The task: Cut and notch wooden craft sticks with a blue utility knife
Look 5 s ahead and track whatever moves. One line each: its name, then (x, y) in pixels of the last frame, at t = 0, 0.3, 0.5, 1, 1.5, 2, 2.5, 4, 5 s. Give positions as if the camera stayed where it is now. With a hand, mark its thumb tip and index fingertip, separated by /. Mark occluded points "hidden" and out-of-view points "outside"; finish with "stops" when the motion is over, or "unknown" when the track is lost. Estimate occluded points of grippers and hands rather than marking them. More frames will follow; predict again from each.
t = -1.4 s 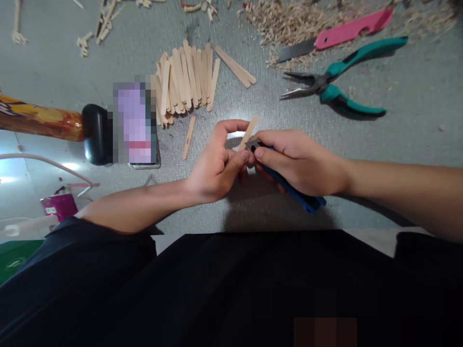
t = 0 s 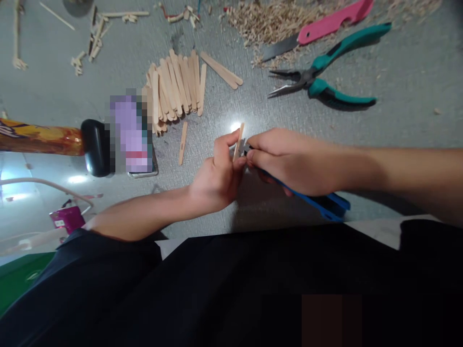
blue utility knife: (294, 187) (309, 185) (301, 184) (289, 188) (283, 183) (276, 180) (274, 180) (284, 183) (274, 176)
right hand: (244, 159)/(263, 170) (246, 164)/(270, 178) (244, 162)/(266, 173) (242, 151)/(258, 166) (236, 158)/(254, 173) (237, 155)/(250, 172) (240, 154)/(248, 164) (233, 160)/(253, 174) (240, 153)/(240, 157)

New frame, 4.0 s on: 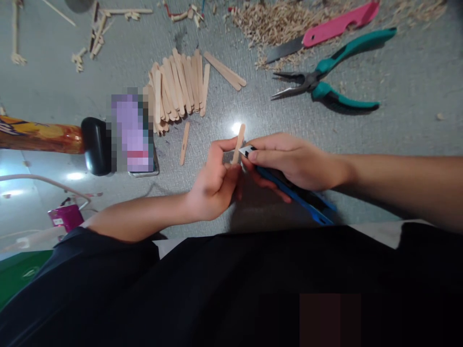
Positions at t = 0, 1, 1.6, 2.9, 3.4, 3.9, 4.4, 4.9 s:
blue utility knife: (287, 186) (276, 178) (277, 178) (285, 187) (280, 178) (276, 161) (281, 160) (281, 158)
wooden craft stick: (238, 147) (238, 141) (240, 140) (238, 146) (239, 138) (237, 136) (254, 146) (245, 144)
left hand: (243, 170)/(243, 149) (245, 153)/(237, 147) (243, 157)/(237, 157) (249, 164)/(234, 161) (247, 155)/(233, 156) (244, 151)/(231, 155) (243, 162)/(237, 161) (252, 159)/(238, 168)
right hand: (235, 162)/(255, 176) (242, 154)/(242, 159) (246, 151)/(245, 160) (241, 156)/(252, 166) (235, 155)/(246, 161) (242, 128)/(259, 145) (230, 153)/(256, 158) (237, 151)/(250, 153)

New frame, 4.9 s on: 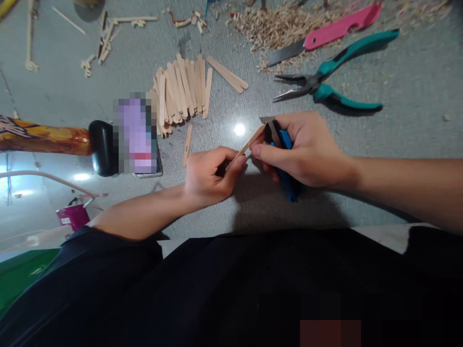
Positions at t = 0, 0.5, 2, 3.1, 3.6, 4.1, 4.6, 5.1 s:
blue utility knife: (283, 159) (283, 158) (283, 173) (300, 125) (308, 105) (307, 134) (280, 164) (304, 152)
wooden craft stick: (247, 146) (252, 146) (241, 141) (250, 156) (254, 159) (262, 142) stops
left hand: (254, 160)/(240, 169) (259, 166)/(241, 173) (250, 152)/(242, 133) (248, 169)/(253, 154) (263, 183)/(251, 152) (249, 186)/(262, 155) (251, 186)/(264, 151) (254, 189)/(271, 148)
right hand: (239, 153)/(252, 154) (236, 155)/(252, 157) (238, 154)/(253, 161) (295, 85)/(293, 97) (277, 101)/(293, 31) (276, 142)/(272, 123) (255, 164)/(261, 160) (269, 137)/(286, 144)

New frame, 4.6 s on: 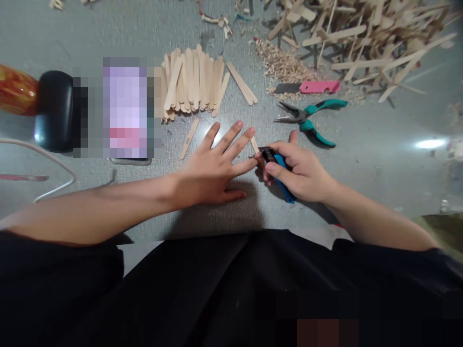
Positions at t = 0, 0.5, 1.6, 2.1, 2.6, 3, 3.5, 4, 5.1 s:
blue utility knife: (278, 172) (293, 166) (292, 167) (299, 168) (300, 164) (300, 163) (291, 139) (289, 136) (282, 144)
right hand: (257, 169)/(261, 166) (267, 149)/(280, 157) (262, 147)/(269, 157) (272, 158)/(277, 167) (259, 149)/(268, 160) (257, 152)/(269, 162) (258, 141)/(281, 142) (262, 132)/(265, 133) (261, 146)/(261, 133)

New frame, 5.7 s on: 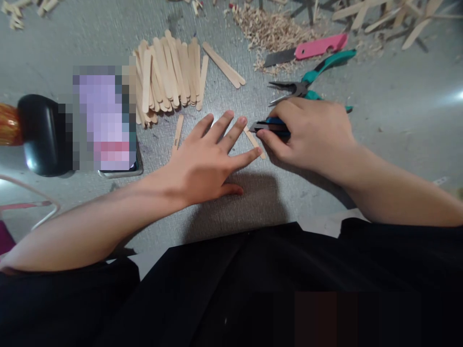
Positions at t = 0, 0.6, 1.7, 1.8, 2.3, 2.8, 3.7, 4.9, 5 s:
blue utility knife: (285, 125) (286, 121) (288, 119) (293, 117) (302, 150) (294, 153) (301, 158) (306, 153) (304, 153)
right hand: (263, 132)/(270, 124) (262, 127)/(254, 113) (261, 124)/(262, 111) (263, 122)/(267, 115) (261, 139)/(278, 145) (260, 135)/(274, 145) (269, 144)/(276, 151) (255, 138)/(268, 152) (254, 140)/(269, 153)

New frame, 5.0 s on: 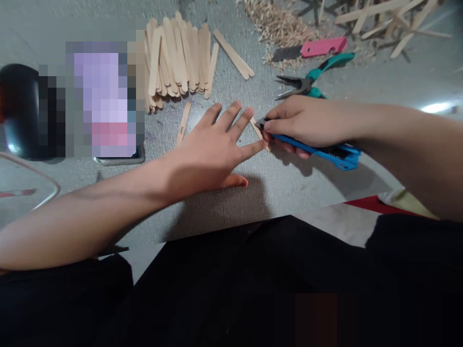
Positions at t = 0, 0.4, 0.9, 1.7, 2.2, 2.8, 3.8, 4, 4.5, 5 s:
blue utility knife: (308, 146) (307, 148) (306, 146) (299, 149) (298, 147) (296, 148) (296, 143) (301, 139) (329, 100) (337, 106)
wooden craft stick: (259, 133) (259, 132) (259, 133) (257, 132) (258, 131) (257, 131) (257, 131) (258, 131) (249, 144) (260, 124)
left hand: (242, 179)/(264, 142) (244, 179)/(267, 140) (242, 179)/(264, 142) (243, 179)/(263, 141) (240, 179)/(263, 142) (243, 178)/(264, 141) (239, 178)/(263, 142) (240, 179)/(262, 143) (236, 129)/(246, 128) (232, 126)/(238, 124)
right hand: (259, 132)/(274, 145) (255, 132)/(273, 142) (260, 128)/(273, 141) (264, 129)/(271, 143) (265, 125)/(273, 139) (268, 135)/(270, 141) (266, 137)/(268, 140) (263, 126)/(277, 135) (292, 92)/(320, 77) (287, 99)/(307, 97)

